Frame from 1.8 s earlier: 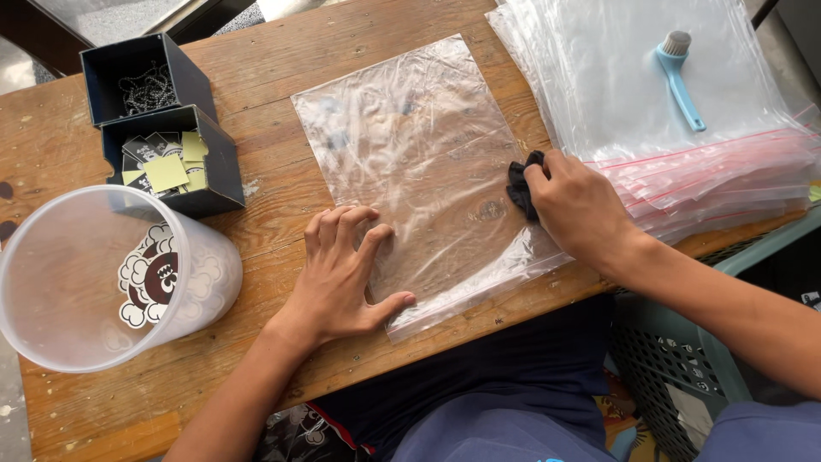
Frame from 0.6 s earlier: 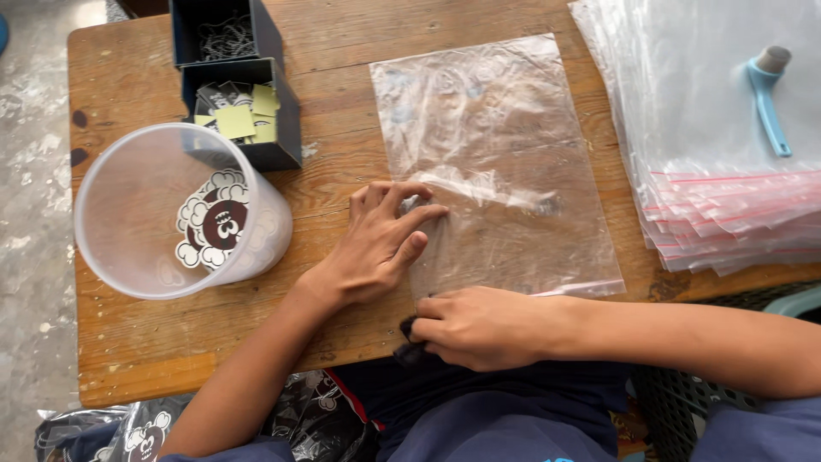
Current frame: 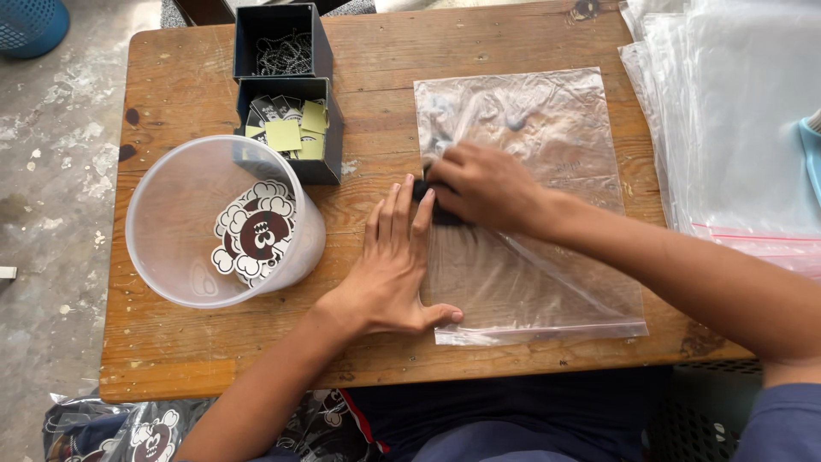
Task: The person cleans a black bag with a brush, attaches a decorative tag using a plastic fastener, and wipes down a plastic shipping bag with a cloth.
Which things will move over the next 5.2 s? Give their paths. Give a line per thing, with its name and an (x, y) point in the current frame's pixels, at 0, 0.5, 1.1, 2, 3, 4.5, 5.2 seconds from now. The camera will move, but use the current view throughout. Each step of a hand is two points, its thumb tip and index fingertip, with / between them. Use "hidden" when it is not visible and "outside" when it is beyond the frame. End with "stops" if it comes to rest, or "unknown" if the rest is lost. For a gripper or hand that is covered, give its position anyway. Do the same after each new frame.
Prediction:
clear plastic zip bag: (526, 208) (531, 209) (544, 219) (526, 193) (528, 205) (525, 207) (530, 212)
black wiping cloth: (434, 201) (447, 99) (624, 86) (759, 156) (434, 337) (453, 284) (488, 185)
left hand: (466, 326)/(433, 195) (467, 303)/(459, 216) (465, 274)/(474, 250) (429, 123)/(445, 137) (428, 211)/(444, 181) (456, 320)/(438, 189) (471, 311)/(453, 194)
right hand: (434, 192)/(433, 175) (453, 95)/(463, 94) (635, 91)/(648, 87) (777, 135)/(771, 125) (452, 346)/(442, 339) (471, 288)/(458, 279) (508, 198)/(505, 188)

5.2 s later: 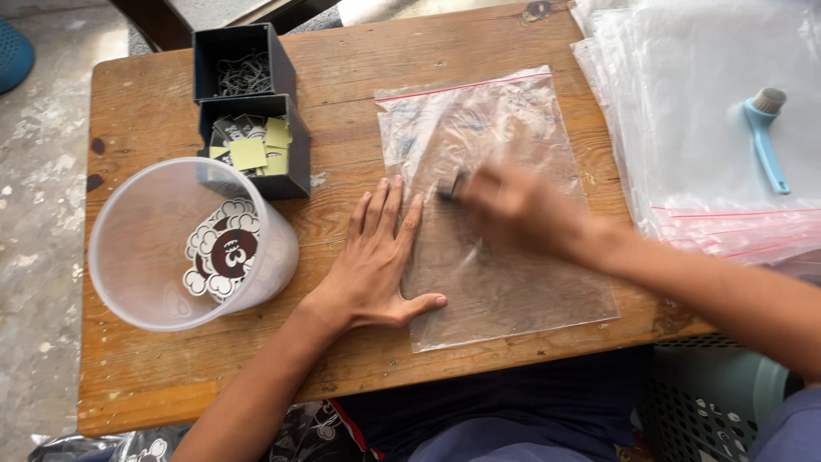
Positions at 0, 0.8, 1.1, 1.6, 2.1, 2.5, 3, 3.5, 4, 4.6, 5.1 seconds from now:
clear plastic zip bag: (494, 212) (492, 213) (487, 206) (486, 204) (482, 203) (478, 200) (492, 197) (489, 204) (480, 213) (480, 144) (474, 177)
black wiping cloth: (453, 189) (478, 162) (485, 227) (472, 298) (468, 306) (605, 280) (414, 364) (478, 325) (707, 195) (721, 203) (721, 203)
left hand: (446, 313)/(419, 201) (454, 321)/(436, 209) (455, 341)/(445, 219) (455, 339)/(444, 220) (453, 338)/(445, 222) (457, 341)/(445, 222) (434, 256)/(451, 223) (427, 269)/(453, 232) (459, 255)/(460, 255) (389, 117)/(404, 124) (482, 320)/(481, 299)
right hand: (474, 200)/(470, 191) (494, 175)/(501, 168) (502, 242)/(497, 231) (494, 301)/(483, 288) (493, 319)/(488, 313) (610, 308)/(609, 293) (436, 366)/(430, 359) (505, 338)/(491, 330) (717, 196)/(726, 160) (610, 196)/(617, 198) (574, 225)/(595, 196)

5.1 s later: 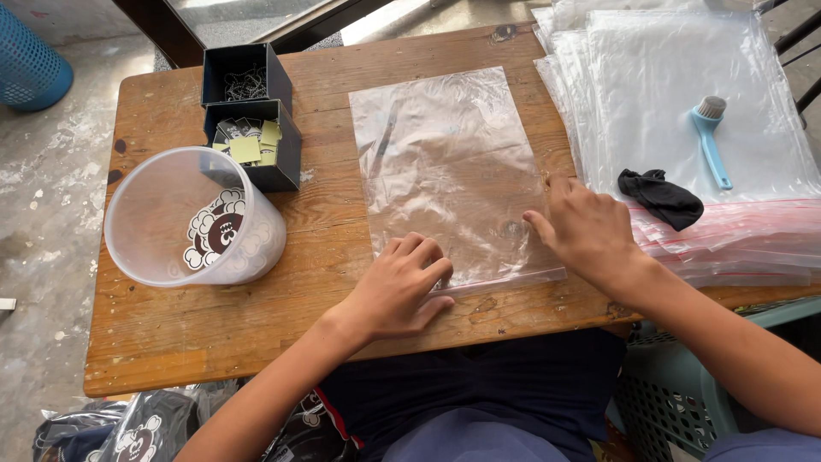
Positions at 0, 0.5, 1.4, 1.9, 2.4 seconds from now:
clear plastic zip bag: (452, 180) (447, 174) (419, 162) stops
left hand: (446, 300)/(444, 280) (442, 270)/(437, 255) (625, 344)/(618, 310) (718, 399)/(690, 374) (689, 371)/(683, 347)
right hand: (532, 216)/(551, 191) (489, 243)/(492, 242) (783, 378)/(796, 355) outside outside

